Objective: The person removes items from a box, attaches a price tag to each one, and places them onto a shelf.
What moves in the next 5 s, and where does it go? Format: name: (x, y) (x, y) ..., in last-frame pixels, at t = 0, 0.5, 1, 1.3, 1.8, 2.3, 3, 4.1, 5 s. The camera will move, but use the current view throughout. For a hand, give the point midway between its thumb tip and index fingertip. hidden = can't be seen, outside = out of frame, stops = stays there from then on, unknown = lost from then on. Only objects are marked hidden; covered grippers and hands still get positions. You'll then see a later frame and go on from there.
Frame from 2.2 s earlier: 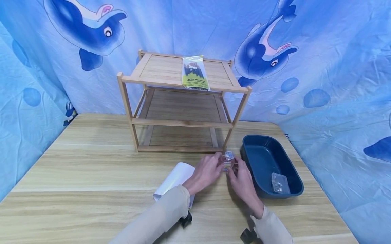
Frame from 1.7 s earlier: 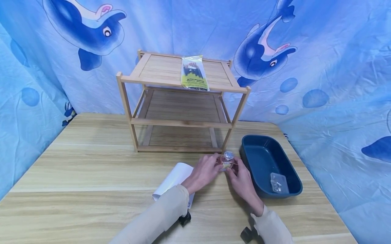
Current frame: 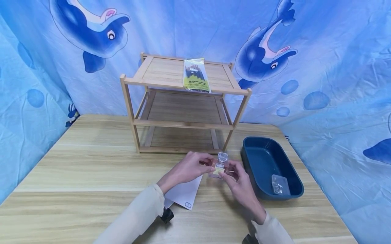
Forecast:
glass perfume bottle: (220, 167) (218, 166) (216, 161) (215, 159) (215, 158) (215, 158) (215, 157) (213, 149) (202, 137)
left hand: (212, 167) (209, 167) (184, 146) (160, 135) (136, 126) (124, 121) (126, 117) stops
right hand: (219, 170) (217, 169) (216, 164) (216, 163) (215, 162) (216, 161) (215, 161) (213, 152) (203, 139)

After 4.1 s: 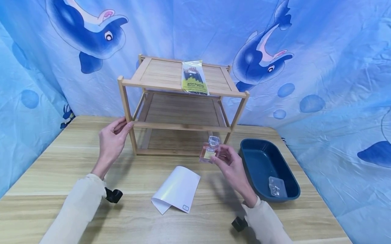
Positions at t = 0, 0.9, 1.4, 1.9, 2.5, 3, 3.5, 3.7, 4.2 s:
glass perfume bottle: (211, 151) (200, 139) (198, 133) (196, 125) (192, 119) (189, 114) (186, 110) stops
right hand: (211, 154) (201, 141) (197, 134) (196, 127) (192, 120) (188, 115) (186, 112) stops

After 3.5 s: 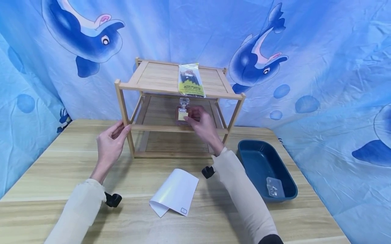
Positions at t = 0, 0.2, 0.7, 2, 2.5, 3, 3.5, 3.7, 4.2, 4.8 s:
left hand: (121, 122) (121, 123) (121, 123) (121, 123) (122, 123) (121, 123) (122, 123) (122, 122) (118, 123) (137, 135)
right hand: (183, 114) (182, 113) (181, 113) (182, 113) (184, 112) (189, 113) (194, 118) (195, 121) (205, 128) (223, 143)

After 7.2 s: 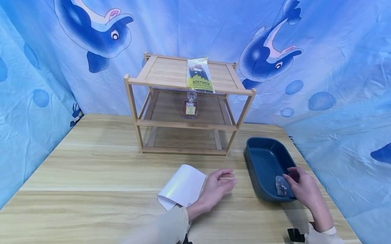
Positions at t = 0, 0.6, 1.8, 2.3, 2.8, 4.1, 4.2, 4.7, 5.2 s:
small clear plastic case of metal pieces: (284, 186) (284, 186) (284, 186) (283, 185) (279, 184) (272, 183) (272, 182) (273, 180) (274, 173)
left hand: (232, 177) (247, 183) (259, 184) stops
right hand: (286, 174) (286, 176) (287, 179) (285, 182) (282, 183) (275, 179) (274, 179) (275, 177) (276, 170)

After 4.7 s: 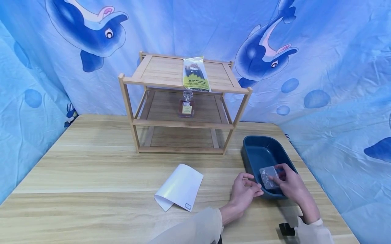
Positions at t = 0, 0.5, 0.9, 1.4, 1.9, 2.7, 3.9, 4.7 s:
small clear plastic case of metal pieces: (269, 178) (270, 171) (266, 168) (260, 166) (254, 165) (238, 170) (223, 178) (222, 178)
left hand: (256, 183) (256, 183) (256, 183) (253, 185) (239, 174) (196, 151) (175, 154) (174, 160)
right hand: (271, 174) (273, 168) (268, 164) (263, 163) (257, 161) (240, 166) (224, 175) (223, 175)

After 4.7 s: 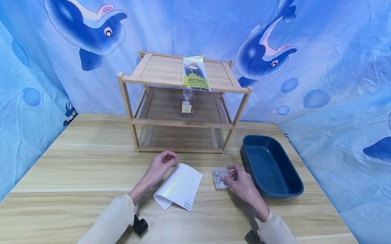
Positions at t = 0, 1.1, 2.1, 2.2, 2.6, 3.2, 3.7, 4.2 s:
folded white price sticker sheet: (180, 186) (181, 186) (182, 180) (182, 179) (183, 176) (185, 178) (187, 176) (187, 172)
left hand: (173, 160) (178, 167) (174, 169) (174, 168) (174, 164) (179, 167) (184, 174) (182, 172)
right hand: (222, 175) (216, 172) (193, 187) (192, 187) stops

